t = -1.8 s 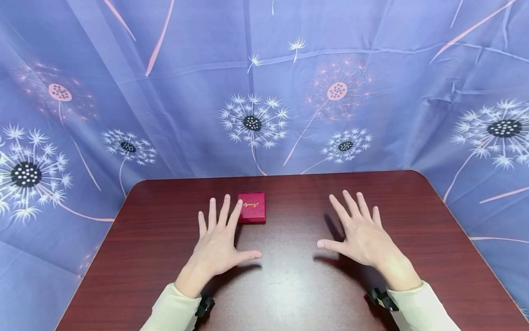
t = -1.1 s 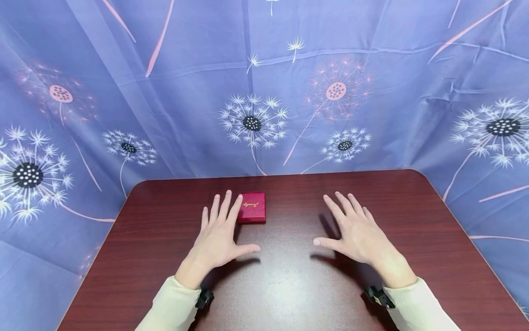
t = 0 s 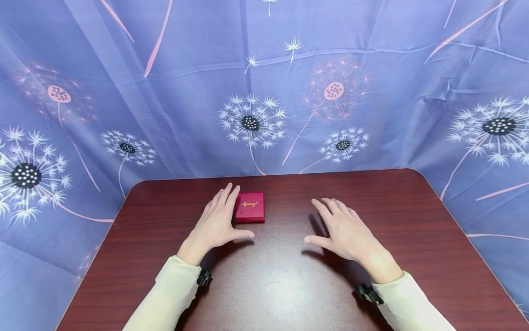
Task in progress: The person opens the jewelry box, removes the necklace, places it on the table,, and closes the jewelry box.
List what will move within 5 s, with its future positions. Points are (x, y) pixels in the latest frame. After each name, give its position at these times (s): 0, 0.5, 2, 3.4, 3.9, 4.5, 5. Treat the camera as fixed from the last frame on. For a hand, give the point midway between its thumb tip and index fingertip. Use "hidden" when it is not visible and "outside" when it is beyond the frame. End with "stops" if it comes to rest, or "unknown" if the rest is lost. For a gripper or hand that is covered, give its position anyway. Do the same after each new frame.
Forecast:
red jewelry box lid with gold lettering: (250, 206) (250, 206) (252, 207) (277, 218) (285, 225) (286, 230) (289, 230)
left hand: (248, 210) (249, 207) (249, 208) (274, 221) (281, 228) (281, 232) (281, 232)
right hand: (312, 219) (308, 220) (301, 223) (294, 221) (294, 227) (294, 233) (296, 233)

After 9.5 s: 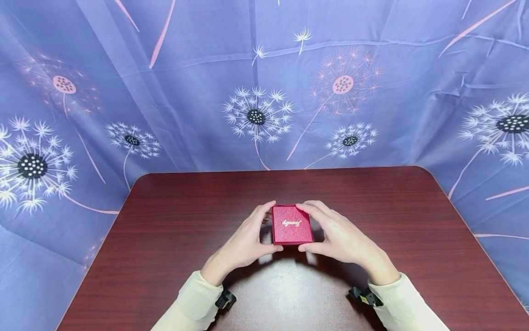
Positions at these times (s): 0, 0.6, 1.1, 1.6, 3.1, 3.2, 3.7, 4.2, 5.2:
red jewelry box lid with gold lettering: (292, 223) (291, 224) (291, 225) (291, 223) (295, 222) (297, 221) (310, 221) (331, 217) (380, 220)
black foam insert: hidden hidden hidden hidden hidden (275, 225) (280, 224) (287, 224) (287, 224)
right hand: (301, 227) (300, 227) (302, 226) (302, 226) (307, 223) (308, 222) (321, 222) (342, 219) (391, 223)

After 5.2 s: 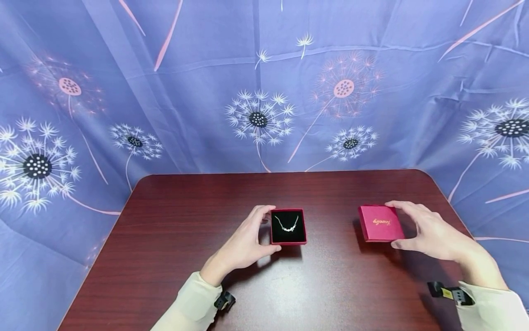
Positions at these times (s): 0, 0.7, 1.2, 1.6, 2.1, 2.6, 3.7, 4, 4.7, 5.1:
red jewelry box lid with gold lettering: (381, 222) (388, 230) (388, 234) stops
red jewelry box base: (288, 227) (289, 227) (288, 228) (288, 228) (289, 228) (290, 229) (291, 232) (291, 236) (291, 246) (291, 250)
black foam insert: (288, 225) (289, 226) (288, 227) (288, 227) (289, 227) (290, 228) (291, 231) (291, 235) (291, 244) (291, 247)
silver necklace: (288, 229) (288, 230) (288, 231) (288, 230) (289, 230) (290, 231) (291, 235) (292, 239) (291, 248) (291, 251)
left hand: (280, 228) (280, 228) (280, 228) (280, 228) (281, 228) (282, 229) (284, 232) (283, 236) (283, 246) (284, 250)
right hand: (392, 226) (398, 232) (398, 234) (399, 238) (395, 233) (367, 223) (306, 232) (306, 237) (305, 246) (304, 250)

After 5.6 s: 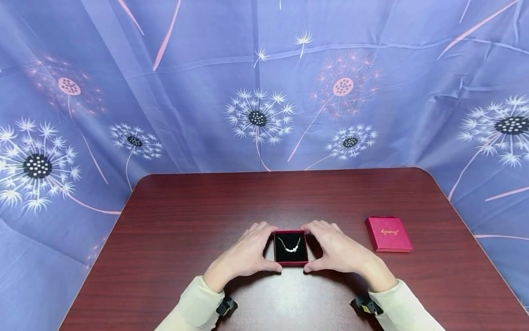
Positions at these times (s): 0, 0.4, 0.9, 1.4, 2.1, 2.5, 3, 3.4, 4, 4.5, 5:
right hand: (304, 249) (303, 244) (304, 239) (305, 241) (306, 244) (307, 243) (305, 242) (304, 241) (301, 237) stops

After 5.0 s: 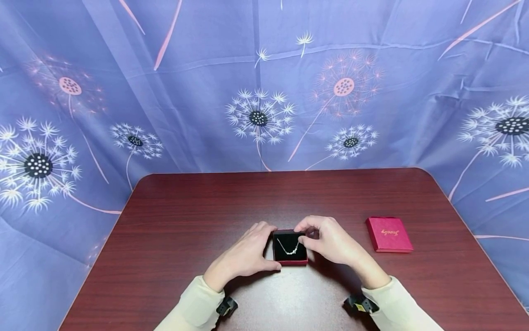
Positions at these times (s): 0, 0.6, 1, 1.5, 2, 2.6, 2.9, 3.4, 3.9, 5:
black foam insert: (290, 246) (290, 243) (291, 240) (292, 236) (293, 230) (293, 224) (293, 226) (292, 228) (291, 227) (287, 228)
silver necklace: (290, 252) (291, 248) (291, 245) (293, 241) (294, 235) (293, 230) (293, 231) stops
left hand: (282, 247) (282, 248) (281, 247) (283, 243) (285, 232) (280, 222) (282, 226) stops
right hand: (300, 237) (301, 233) (302, 231) (305, 227) (306, 221) (306, 215) (306, 215) (306, 215) (306, 213) (295, 236)

